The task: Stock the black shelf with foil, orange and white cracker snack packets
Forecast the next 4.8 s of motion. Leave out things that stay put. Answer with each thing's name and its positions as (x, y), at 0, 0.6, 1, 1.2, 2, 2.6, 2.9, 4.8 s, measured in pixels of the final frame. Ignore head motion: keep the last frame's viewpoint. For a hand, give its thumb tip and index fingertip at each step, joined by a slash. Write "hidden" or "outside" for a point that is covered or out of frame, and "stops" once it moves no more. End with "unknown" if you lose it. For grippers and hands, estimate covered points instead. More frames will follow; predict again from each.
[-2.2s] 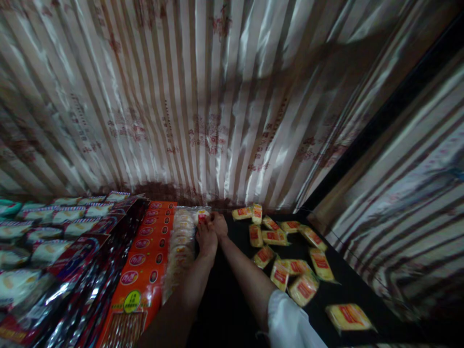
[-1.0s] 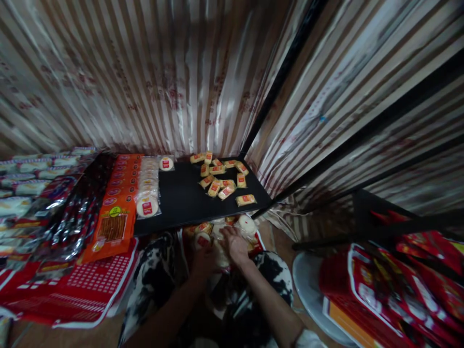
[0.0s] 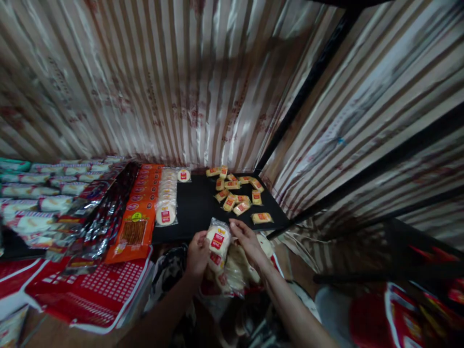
round white cracker packet with red label: (218, 238) (197, 194) (188, 183) (187, 182) (185, 180) stops
left hand: (210, 237)/(209, 234) (194, 207)/(191, 198) (192, 192)/(191, 186) stops
right hand: (229, 225)/(227, 223) (202, 191)/(201, 192) (193, 180)/(192, 181) (191, 178)/(191, 180) (194, 178)/(195, 175) (267, 249)/(267, 243) (255, 258)/(254, 242) (236, 268)/(233, 255)

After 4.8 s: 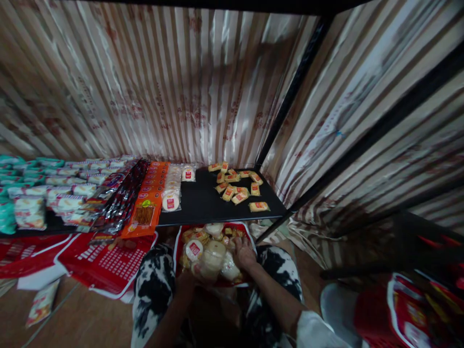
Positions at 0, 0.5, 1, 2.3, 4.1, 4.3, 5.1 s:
round white cracker packet with red label: hidden hidden (224, 242) (191, 179) stops
round white cracker packet with red label: (215, 229) (215, 229) (215, 229) (215, 229) (215, 229) (210, 230) (216, 242)
left hand: (190, 279)/(194, 278) (186, 289)/(192, 288) (213, 240)/(209, 230) (196, 184)/(194, 181) unknown
right hand: (236, 251)/(234, 241) (235, 247)/(231, 239) (225, 231)/(225, 231) (195, 178)/(195, 176) (218, 237)/(214, 238) (217, 229)/(221, 226) (225, 238)/(224, 242)

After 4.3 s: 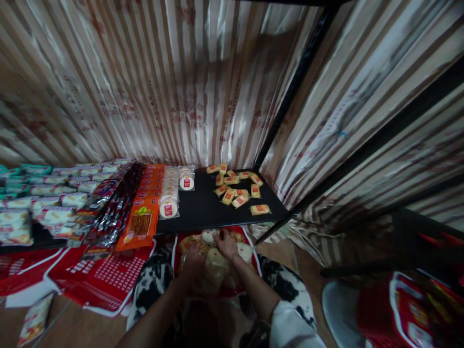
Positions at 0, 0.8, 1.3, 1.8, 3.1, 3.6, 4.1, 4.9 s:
round white cracker packet with red label: (210, 236) (217, 249) (200, 244) (199, 237) (188, 186) stops
left hand: (202, 253)/(204, 241) (216, 257)/(215, 247) (191, 240)/(195, 244) (196, 226)/(198, 230) (193, 202)/(188, 192) (210, 232)/(218, 230) (219, 262)/(223, 249) (197, 220)/(198, 219)
right hand: (217, 234)/(221, 231) (226, 244)/(225, 247) (228, 250)/(230, 242) (202, 233)/(202, 232) (192, 186)/(196, 182) (215, 220)/(212, 219) (234, 255)/(223, 245) (208, 220)/(208, 221)

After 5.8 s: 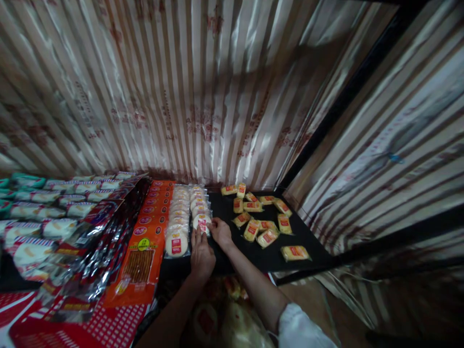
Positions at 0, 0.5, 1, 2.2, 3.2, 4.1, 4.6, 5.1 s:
round white cracker packet with red label: hidden hidden hidden (212, 246) (203, 227) (201, 225) stops
left hand: (206, 248)/(205, 232) (218, 271)/(226, 266) outside/(243, 333) (213, 272)/(213, 252) (206, 255)/(205, 236) (205, 255)/(204, 238) (205, 253)/(205, 236) outside/(250, 342)
right hand: (209, 224)/(209, 223) (238, 272)/(232, 268) (244, 347)/(238, 327) (220, 244)/(219, 247) (209, 227)/(210, 222) (206, 223)/(212, 214) (206, 218)/(212, 210) (251, 335)/(243, 324)

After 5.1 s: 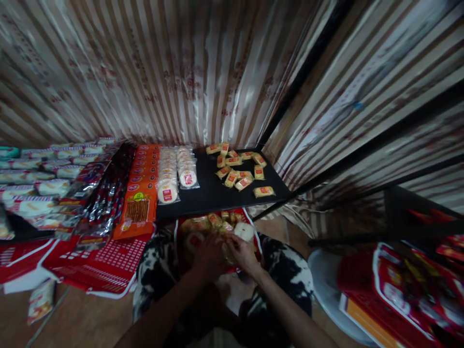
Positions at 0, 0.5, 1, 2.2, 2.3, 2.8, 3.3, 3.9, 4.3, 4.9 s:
round white cracker packet with red label: hidden (215, 243) (208, 228) (190, 184) stops
round white cracker packet with red label: hidden hidden hidden hidden hidden hidden (216, 251) (214, 247) (204, 240) (195, 197)
right hand: (228, 241)/(223, 237) (223, 246)/(217, 237) (216, 229)/(217, 228) (197, 184)/(197, 185) (197, 184)/(197, 184) (218, 218)/(216, 215) (225, 257)/(221, 247) (220, 256)/(222, 253) (211, 244)/(216, 243) (200, 197)/(201, 199)

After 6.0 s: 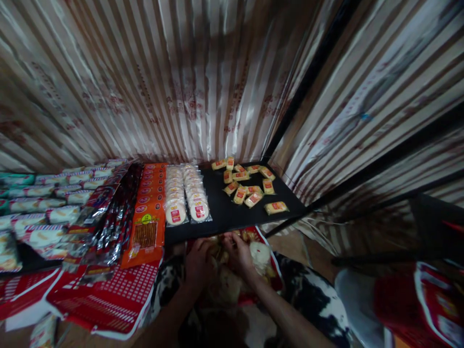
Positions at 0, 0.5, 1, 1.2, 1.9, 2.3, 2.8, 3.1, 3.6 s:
round white cracker packet with red label: hidden (206, 267) (210, 265) (211, 259) (204, 221) (202, 218) (200, 214) stops
left hand: (206, 251)/(215, 247) (210, 273)/(200, 262) (210, 268)/(208, 265) (211, 265)/(208, 259) (200, 248)/(202, 230) (201, 241)/(199, 225) (201, 234)/(197, 220) (202, 228)/(198, 216) (202, 231)/(200, 217)
right hand: (227, 240)/(223, 238) (217, 268)/(215, 261) (222, 257)/(220, 248) (223, 259)/(224, 253) (210, 218)/(208, 208) (205, 221)/(207, 206) (203, 218)/(209, 201) (202, 215)/(207, 199) (208, 215)/(213, 203)

